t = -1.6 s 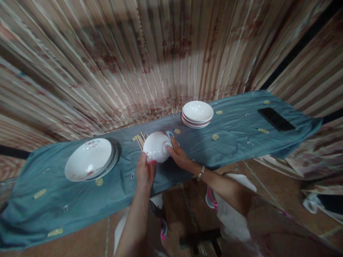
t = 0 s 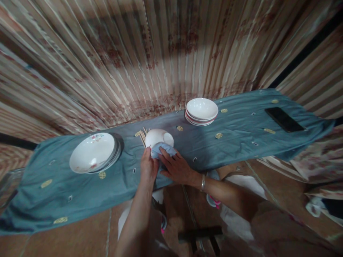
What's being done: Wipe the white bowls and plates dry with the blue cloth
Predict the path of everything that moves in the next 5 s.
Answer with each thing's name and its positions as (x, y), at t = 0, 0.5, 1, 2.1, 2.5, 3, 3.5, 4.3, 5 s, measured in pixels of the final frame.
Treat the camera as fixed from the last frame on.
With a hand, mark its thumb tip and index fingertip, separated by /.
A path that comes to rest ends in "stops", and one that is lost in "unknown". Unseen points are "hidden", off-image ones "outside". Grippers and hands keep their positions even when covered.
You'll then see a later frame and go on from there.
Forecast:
light blue cloth: (163, 150) (163, 139) (166, 135) (172, 145) (168, 151) (162, 148) (163, 139) (169, 134) (170, 139)
left hand: (150, 146)/(152, 146) (153, 145)/(153, 147) (152, 145)/(154, 145) (148, 144)/(150, 139) (148, 143)/(151, 139) (152, 147)/(152, 148) (154, 144)/(154, 146) (151, 144)/(151, 137) (148, 144)/(150, 138)
right hand: (159, 173)/(156, 156) (157, 156)/(158, 140) (163, 145)/(162, 134) (164, 164)/(172, 143) (164, 174)/(165, 153) (159, 170)/(156, 154) (157, 155)/(157, 140) (164, 149)/(167, 134) (166, 152)/(166, 145)

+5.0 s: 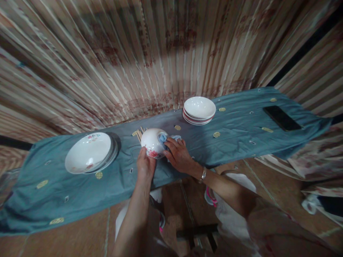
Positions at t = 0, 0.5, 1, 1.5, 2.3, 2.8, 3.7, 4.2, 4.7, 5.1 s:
light blue cloth: (167, 138) (162, 139) (164, 135) (168, 136) (169, 140) (160, 140) (161, 125) (166, 130) (175, 136) (174, 138)
left hand: (145, 143)/(147, 137) (146, 143)/(148, 137) (147, 143)/(147, 137) (147, 143)/(147, 137) (147, 143)/(149, 138) (154, 146)/(153, 146) (153, 144)/(154, 143) (148, 143)/(150, 143) (147, 143)/(151, 136) (146, 141)/(149, 134)
right hand: (163, 151)/(163, 144) (160, 153)/(159, 142) (160, 151)/(160, 137) (163, 150)/(164, 138) (164, 154)/(163, 147) (157, 155)/(152, 143) (162, 125)/(155, 125) (169, 128)/(163, 127) (169, 138)/(167, 130) (164, 150)/(170, 134)

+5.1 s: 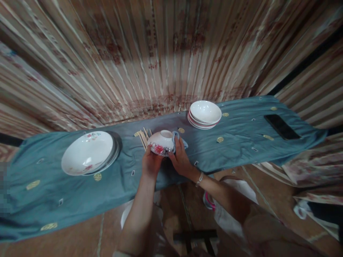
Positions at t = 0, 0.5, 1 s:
light blue cloth: (179, 141) (171, 145) (165, 147)
right hand: (169, 153)/(175, 137) (167, 160)/(161, 147) (162, 164)/(153, 153)

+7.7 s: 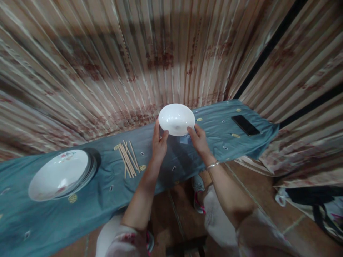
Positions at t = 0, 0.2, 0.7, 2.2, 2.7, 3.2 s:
light blue cloth: (185, 140) (187, 136) (186, 132) hidden hidden (170, 148)
left hand: (166, 130)/(158, 119) (169, 125)/(163, 116) (170, 122)/(165, 115) (167, 120)/(165, 113) (166, 118)/(163, 112) (154, 145)/(148, 138)

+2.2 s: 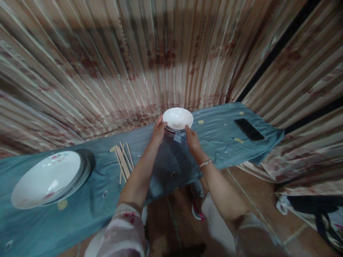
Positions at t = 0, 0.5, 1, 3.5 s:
light blue cloth: hidden hidden (170, 152) (104, 184)
white floral plate: (47, 179) (47, 179) (47, 179) (82, 171)
left hand: (167, 122)/(165, 114) (166, 120)/(163, 113) (152, 148)/(147, 140) (85, 183)/(66, 175)

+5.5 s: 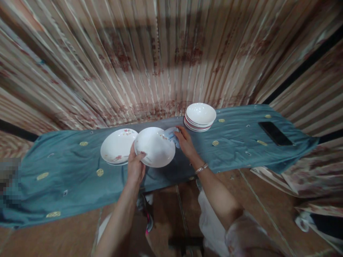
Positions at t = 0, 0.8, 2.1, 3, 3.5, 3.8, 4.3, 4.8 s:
light blue cloth: (172, 136) (180, 139) (180, 157) (164, 159) (159, 149) (159, 143) (162, 140) (169, 137)
white floral plate: (155, 147) (167, 149) (169, 149) stops
left hand: (147, 153)/(139, 138) (155, 145)/(156, 141) (156, 144)/(157, 139) (155, 143)/(158, 138) (155, 143)/(158, 140) (157, 143)/(158, 139) stops
right hand: (176, 133)/(173, 128) (179, 148)/(173, 138) (181, 158)/(177, 157) (165, 161)/(155, 157) (161, 155)/(152, 145) (161, 152)/(155, 140) (164, 147)/(159, 136) (169, 144)/(165, 136)

